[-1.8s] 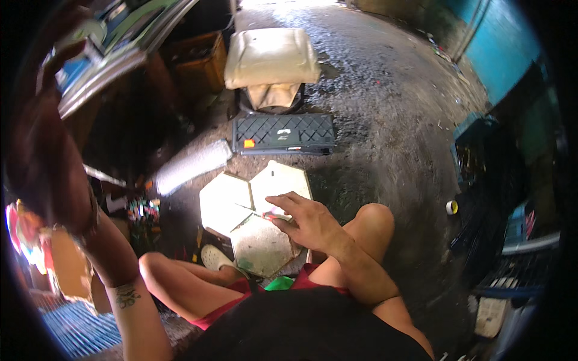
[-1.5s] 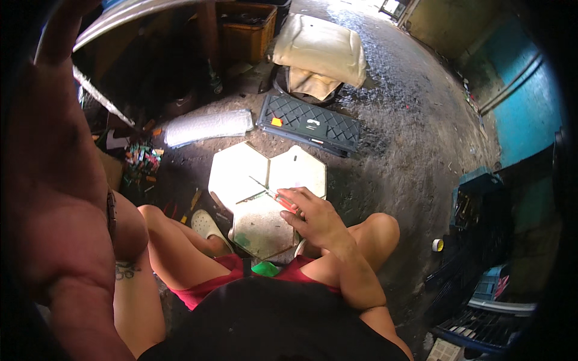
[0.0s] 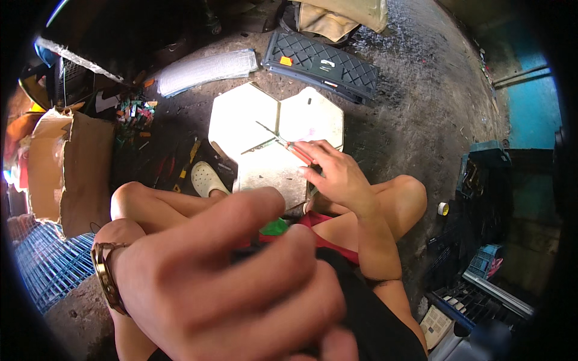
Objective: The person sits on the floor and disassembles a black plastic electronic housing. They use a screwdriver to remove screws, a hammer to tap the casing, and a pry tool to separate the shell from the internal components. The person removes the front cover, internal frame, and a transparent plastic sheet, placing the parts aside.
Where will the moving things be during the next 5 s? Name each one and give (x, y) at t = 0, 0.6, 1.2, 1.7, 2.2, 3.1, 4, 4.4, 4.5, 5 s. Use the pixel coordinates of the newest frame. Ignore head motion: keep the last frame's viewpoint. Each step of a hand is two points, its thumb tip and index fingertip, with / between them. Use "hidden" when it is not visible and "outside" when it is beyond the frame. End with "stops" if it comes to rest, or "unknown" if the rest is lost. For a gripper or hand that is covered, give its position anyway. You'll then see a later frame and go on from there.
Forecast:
red-handled screwdriver: (289, 146) (283, 142) (280, 140) (346, 91) (371, 85) hidden (327, 103) (317, 109) (316, 108) (312, 106)
black plastic keyboard: (322, 66) (322, 66) (322, 66) (322, 66) (319, 68) (350, 73) (269, 120) stops
small orange sticker with white back: (285, 61) (285, 61) (285, 61) (285, 61) (275, 66) (333, 78) (210, 137) stops
left hand: (293, 292)/(303, 266) (196, 120)/(203, 95) (216, 122)/(223, 96) (236, 79)/(238, 69) (266, 46)/(256, 52) (324, 61)/(315, 64) (192, 128)/(196, 125) (217, 117)/(215, 106) (242, 115)/(242, 105) (307, 114)/(310, 108)
right hand: (305, 170)/(299, 142) (298, 152)/(296, 141) (287, 151)/(285, 138) (339, 97)/(341, 92) (368, 87)/(367, 88) (357, 84)/(358, 71) (331, 98)/(331, 90) (321, 106)/(321, 101) (322, 105)/(322, 100) (315, 98)/(315, 96)

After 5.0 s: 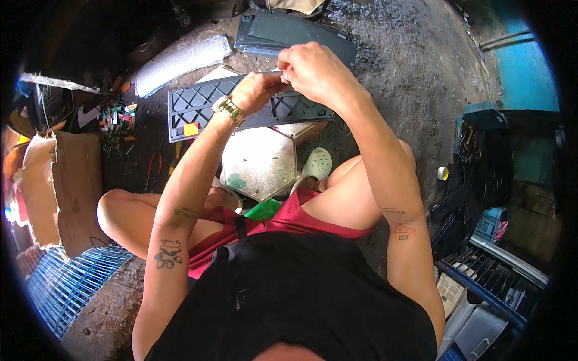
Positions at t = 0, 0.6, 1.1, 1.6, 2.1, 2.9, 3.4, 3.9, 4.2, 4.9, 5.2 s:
red-handled screwdriver: (285, 79) (283, 78) (273, 75) (274, 75) (332, 71) (322, 65) (321, 74) stops
left hand: (285, 88)/(286, 82) (284, 87)/(286, 83) (280, 86)/(275, 81) (282, 89)/(276, 83) (325, 82)/(325, 77) (313, 86)/(318, 82) (314, 87)/(316, 81) (323, 87)/(320, 80) (319, 84)/(318, 82) (325, 88)/(318, 82) (325, 90)/(319, 83)
right hand: (287, 70)/(287, 67) (282, 67)/(293, 64) (278, 72)/(276, 62) (275, 73)/(274, 64) (337, 59)/(339, 52) (323, 66)/(336, 56) (324, 65)/(335, 59) (330, 71)/(332, 62) (331, 70)/(328, 60) (324, 71)/(325, 63) (324, 69)/(320, 55)

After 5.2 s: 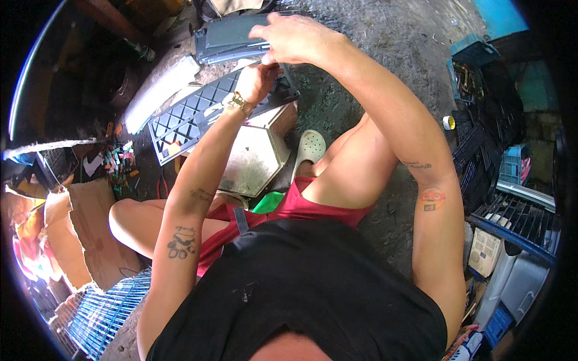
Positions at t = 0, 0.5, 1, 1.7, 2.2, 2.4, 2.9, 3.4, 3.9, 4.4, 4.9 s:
red-handled screwdriver: (271, 59) (306, 100) (247, 107) (193, 105) (192, 104) (192, 104) (190, 105) (191, 100) (165, 104) (161, 129) (160, 134)
black plastic keyboard: (220, 106) (223, 107) (236, 105) stops
small orange sticker with white back: (173, 149) (178, 150) (194, 148) (195, 147) hidden hidden hidden hidden (188, 150) stops
left hand: (284, 72)/(278, 69) (149, 120)/(141, 130) (170, 145)/(177, 144) (179, 139)/(167, 138) (207, 105)/(209, 102) (207, 106)/(208, 103) (209, 105)/(208, 102) (206, 103)/(205, 100) (177, 112)/(178, 107) (174, 126)/(174, 127) (175, 132)/(174, 129)
right hand: (264, 54)/(259, 42) (295, 113)/(302, 93) (260, 105)/(263, 94) (191, 96)/(196, 89) (175, 112)/(172, 99) (184, 103)/(175, 95) (184, 113)/(178, 102) (185, 105)/(178, 96) (150, 105)/(150, 97) (144, 130)/(143, 123) (147, 145)/(145, 138)

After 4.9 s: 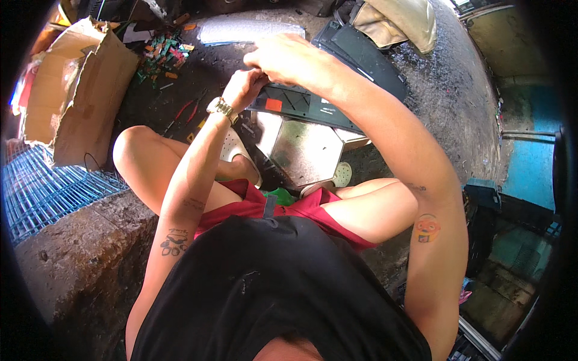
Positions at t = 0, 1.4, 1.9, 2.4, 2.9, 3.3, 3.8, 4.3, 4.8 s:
red-handled screwdriver: (262, 70) (375, 76) (284, 83) (268, 73) (261, 71) (259, 74) (263, 67) (262, 62) (254, 57)
black plastic keyboard: (321, 103) (330, 98) (327, 97) (329, 89) (326, 92) stops
small orange sticker with white back: (274, 106) (274, 99) (276, 94) (285, 89) stops
left hand: (267, 79)/(267, 76) (260, 82)/(249, 89) (247, 88)/(250, 88) (257, 85)/(261, 82) (261, 83)/(263, 83) (260, 83)/(261, 83) (269, 78)/(272, 72) (269, 79)/(266, 73) (267, 70)/(261, 69)
right hand: (256, 69)/(256, 60) (402, 80)/(394, 77) (281, 82)/(290, 74) (268, 66)/(280, 62) (260, 66)/(261, 59) (253, 61)/(260, 49) (260, 63)/(264, 48) (257, 58)/(259, 46) (291, 92)/(293, 88)

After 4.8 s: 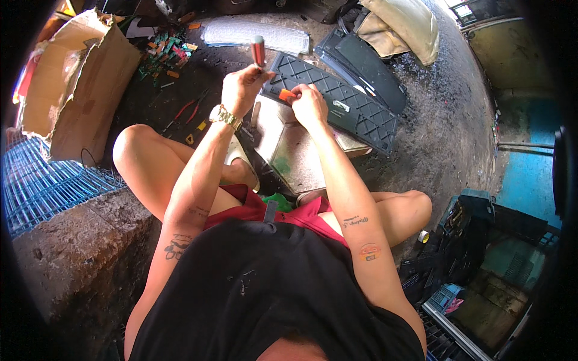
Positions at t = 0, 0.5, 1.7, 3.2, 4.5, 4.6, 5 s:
red-handled screwdriver: (259, 61) (261, 62) (270, 66) (263, 65) (336, 92) (332, 91) (319, 98)
small orange sticker with white back: (286, 95) (287, 96) (287, 96) (335, 176) (409, 177) stops
left hand: (271, 75)/(265, 74) (267, 69)/(263, 69) (276, 73)/(264, 72) (268, 73)/(254, 73) (325, 107)/(324, 103) (323, 106)/(322, 102) (316, 108)/(316, 106)
right hand: (294, 98)/(295, 94) (295, 97)/(298, 96) (281, 111)/(283, 107) (345, 169)/(344, 166) (341, 96)/(346, 86) (337, 95)/(342, 85) (326, 96)/(334, 87)

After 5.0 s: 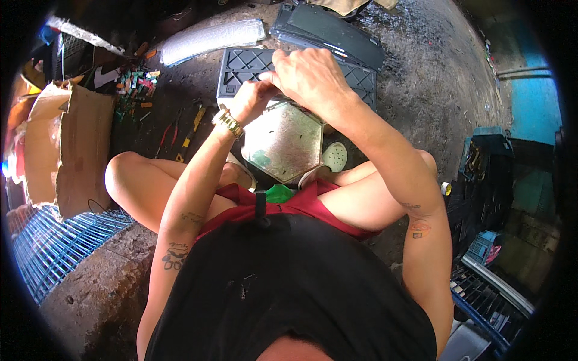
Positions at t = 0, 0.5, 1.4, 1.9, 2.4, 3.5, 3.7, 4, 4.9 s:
red-handled screwdriver: (274, 79) (278, 82) (281, 44) (317, 121) (358, 107) (323, 96) (326, 97) (323, 94) (328, 125)
left hand: (278, 90)/(278, 88) (283, 93)/(281, 89) (250, 44)/(242, 21) (256, 59)/(256, 53) (269, 105)/(270, 91) (322, 102)/(323, 98) (319, 104)/(323, 100) (326, 106)/(318, 95) (300, 83)/(295, 64)
right hand: (274, 76)/(280, 64) (275, 85)/(274, 72) (315, 68)/(316, 50) (308, 133)/(318, 132) (367, 111)/(370, 103) (338, 103)/(338, 92) (332, 102)/(331, 83) (326, 97)/(329, 77) (331, 137)/(341, 139)

